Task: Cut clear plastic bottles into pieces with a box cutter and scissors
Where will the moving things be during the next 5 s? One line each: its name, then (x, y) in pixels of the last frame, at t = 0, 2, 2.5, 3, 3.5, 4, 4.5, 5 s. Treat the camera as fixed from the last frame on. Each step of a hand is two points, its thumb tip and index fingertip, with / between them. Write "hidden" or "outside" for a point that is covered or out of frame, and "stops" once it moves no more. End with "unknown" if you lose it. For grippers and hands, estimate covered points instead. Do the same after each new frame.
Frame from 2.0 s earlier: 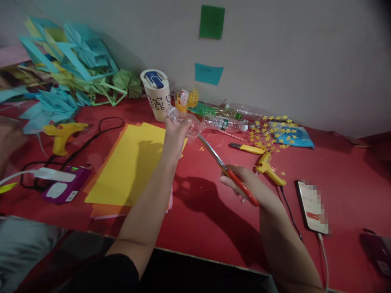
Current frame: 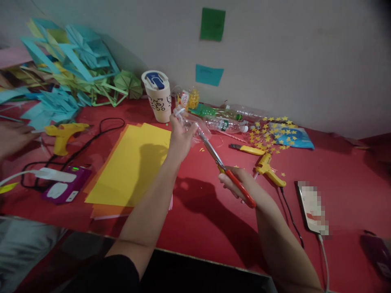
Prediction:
clear plastic bottle top: (191, 124) (198, 126) (201, 127) (200, 126) (195, 125) (190, 123) (186, 121) (185, 122)
red-handled scissors: (224, 168) (227, 167) (229, 166) (229, 167) (227, 168) (231, 165) (236, 168) (232, 170)
left hand: (199, 118)/(185, 113) (206, 129)/(195, 114) (211, 135)/(200, 115) (211, 133)/(199, 115) (205, 125)/(189, 113) (192, 119)/(185, 115) (188, 117)/(181, 115) (190, 113)/(183, 117)
right hand: (213, 174)/(229, 184) (214, 170)/(228, 182) (218, 168)/(231, 182) (216, 170)/(230, 182) (216, 175)/(230, 184) (218, 171)/(232, 180) (223, 176)/(241, 183) (221, 178)/(241, 184)

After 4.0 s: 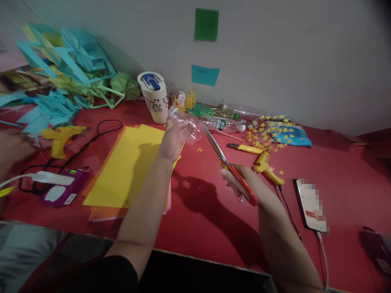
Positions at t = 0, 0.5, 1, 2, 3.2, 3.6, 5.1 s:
clear plastic bottle top: (186, 124) (182, 121) (182, 123) (189, 126) (190, 126) (194, 125) hidden
left hand: (187, 120)/(181, 116) (183, 118)/(177, 116) (186, 114)/(179, 118) (193, 117)/(184, 118) (194, 121)/(186, 117) (202, 125)/(194, 118) unknown
right hand: (214, 171)/(229, 180) (219, 175)/(238, 182) (218, 178)/(238, 183) (214, 177)/(232, 183) (211, 173)/(228, 184) stops

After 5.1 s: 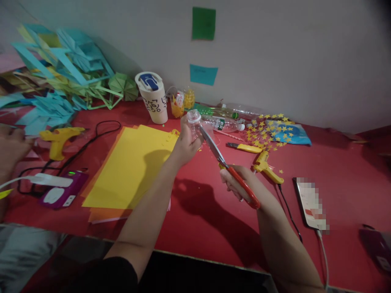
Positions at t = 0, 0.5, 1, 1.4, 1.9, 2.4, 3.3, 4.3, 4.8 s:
right hand: (214, 171)/(227, 182) (212, 171)/(228, 183) (213, 174)/(230, 182) (215, 170)/(230, 179) (219, 177)/(239, 180) (218, 178)/(235, 182) (213, 177)/(232, 185) (212, 175)/(227, 185) (210, 173)/(227, 185)

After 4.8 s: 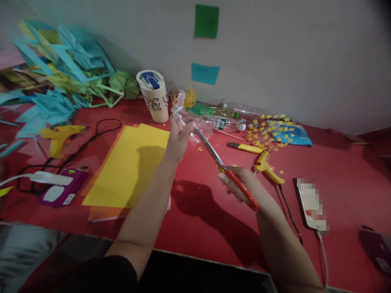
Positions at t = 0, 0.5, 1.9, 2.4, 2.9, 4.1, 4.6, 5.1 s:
left hand: (194, 121)/(186, 116) (198, 125)/(191, 116) (201, 129)/(195, 115) (204, 133)/(194, 113) (204, 132)/(193, 112) (203, 135)/(194, 113) unknown

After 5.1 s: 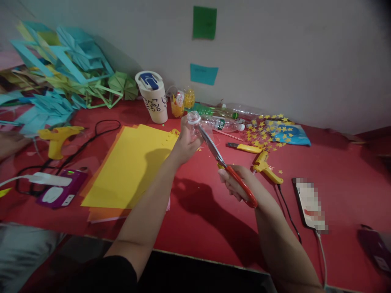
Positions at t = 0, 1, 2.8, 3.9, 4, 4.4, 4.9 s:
right hand: (212, 170)/(225, 182) (216, 174)/(236, 180) (211, 177)/(229, 182) (209, 177)/(229, 183) (210, 177)/(229, 183) (210, 177)/(229, 183) (210, 175)/(226, 185)

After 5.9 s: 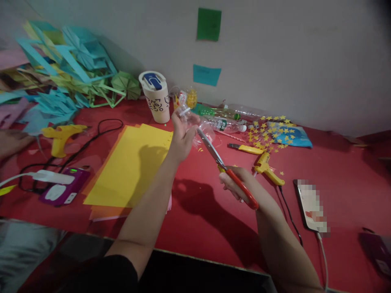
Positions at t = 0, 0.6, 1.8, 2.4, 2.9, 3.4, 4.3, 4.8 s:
clear plastic bottle top: (194, 125) (196, 126) (199, 125) (198, 124) (202, 127) (196, 125) (187, 123) (188, 123)
red-handled scissors: (224, 168) (225, 167) (227, 166) (225, 166) (228, 166) (225, 167) (234, 169) (229, 169)
left hand: (199, 125)/(190, 113) (198, 128)/(192, 112) (201, 133)/(190, 106) (205, 133)/(193, 108) (209, 137)/(198, 110) (201, 130)/(190, 109) (185, 122)/(179, 113) (193, 121)/(182, 114)

